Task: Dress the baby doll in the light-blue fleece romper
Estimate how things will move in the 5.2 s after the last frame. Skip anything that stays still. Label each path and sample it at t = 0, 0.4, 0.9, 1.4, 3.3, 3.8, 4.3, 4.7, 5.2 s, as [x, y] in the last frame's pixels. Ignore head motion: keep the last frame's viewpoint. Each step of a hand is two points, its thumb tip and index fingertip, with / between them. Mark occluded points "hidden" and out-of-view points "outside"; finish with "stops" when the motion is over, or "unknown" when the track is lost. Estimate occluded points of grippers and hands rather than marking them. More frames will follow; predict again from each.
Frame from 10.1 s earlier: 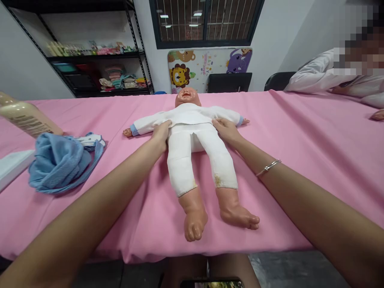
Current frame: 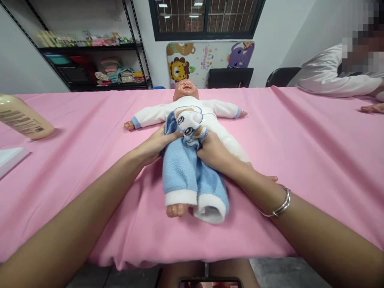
baby doll: [201, 114] [190, 110] [190, 110] [190, 110] hidden hidden [189, 117] [192, 110] [196, 112]
light-blue fleece romper: [191, 164] [193, 154] [188, 153] [188, 151] [216, 167] [218, 181] [214, 176] [204, 163] [201, 152]
left hand: [188, 130]/[185, 121] [182, 132]/[180, 129] [170, 124]/[169, 130] [170, 122]/[160, 101] [206, 164]/[205, 173] [216, 168]/[219, 175] [209, 150]/[217, 152] [193, 126]/[203, 121] [205, 130]/[201, 123]
right hand: [200, 147]/[187, 141] [209, 134]/[202, 128] [203, 135]/[202, 130] [198, 130]/[201, 133] unknown

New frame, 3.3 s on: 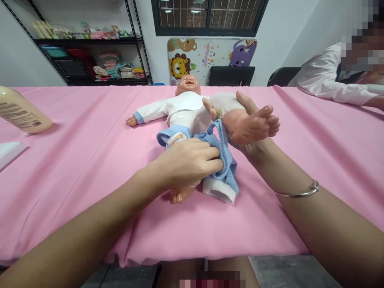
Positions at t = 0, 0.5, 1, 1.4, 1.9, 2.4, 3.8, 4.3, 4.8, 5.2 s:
baby doll: hidden hidden [193, 113] [196, 106] [200, 107] [200, 107] [191, 117] [191, 121] [192, 126] [193, 127]
light-blue fleece romper: [219, 164] [221, 178] [217, 172] [205, 160] [202, 149] [199, 148] [192, 145] [192, 142] stops
left hand: [209, 161]/[208, 170] [220, 165]/[222, 172] [213, 146]/[221, 148] [196, 123]/[205, 118] [207, 127]/[203, 120] [195, 121]/[195, 110] [177, 119]/[176, 121] unknown

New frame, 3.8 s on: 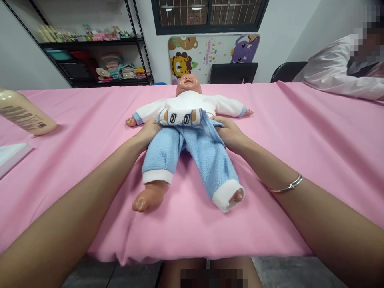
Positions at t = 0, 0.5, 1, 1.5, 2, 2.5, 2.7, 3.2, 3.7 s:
baby doll: [190, 116] [190, 120] [191, 125] [193, 126] [193, 124] [193, 131] [195, 131] [192, 131] [195, 133]
light-blue fleece romper: [192, 144] [192, 141] [192, 138] [193, 140] [193, 134] [195, 146] [199, 146] [200, 151] [202, 151]

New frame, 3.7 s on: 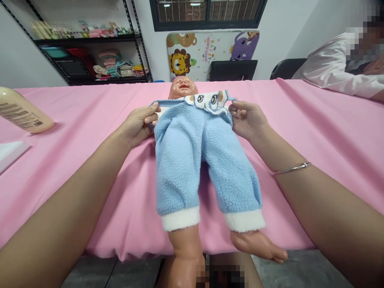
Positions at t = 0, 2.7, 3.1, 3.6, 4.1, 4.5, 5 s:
baby doll: [193, 130] [193, 136] [191, 136] [181, 135] [188, 134] [192, 133] [190, 131]
light-blue fleece romper: [201, 148] [202, 155] [199, 155] [191, 157] [201, 153] [199, 151] [197, 150]
left hand: [163, 105]/[159, 114] [164, 113]/[158, 90] [166, 117]/[166, 106] [151, 102]/[140, 101] unknown
right hand: [228, 104]/[228, 104] [161, 91]/[157, 98] [146, 89]/[147, 82] [147, 95]/[148, 92] [164, 85]/[177, 95] [213, 109]/[216, 115] [216, 128]/[219, 131]

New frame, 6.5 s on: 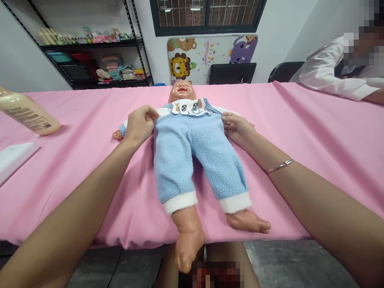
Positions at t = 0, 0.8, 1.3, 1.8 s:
baby doll: [190, 130] [178, 132] stops
light-blue fleece romper: [194, 146] [203, 153] stops
left hand: [151, 124]/[160, 121] [206, 112]/[212, 108] [206, 112]/[220, 100] [218, 105]/[222, 98]

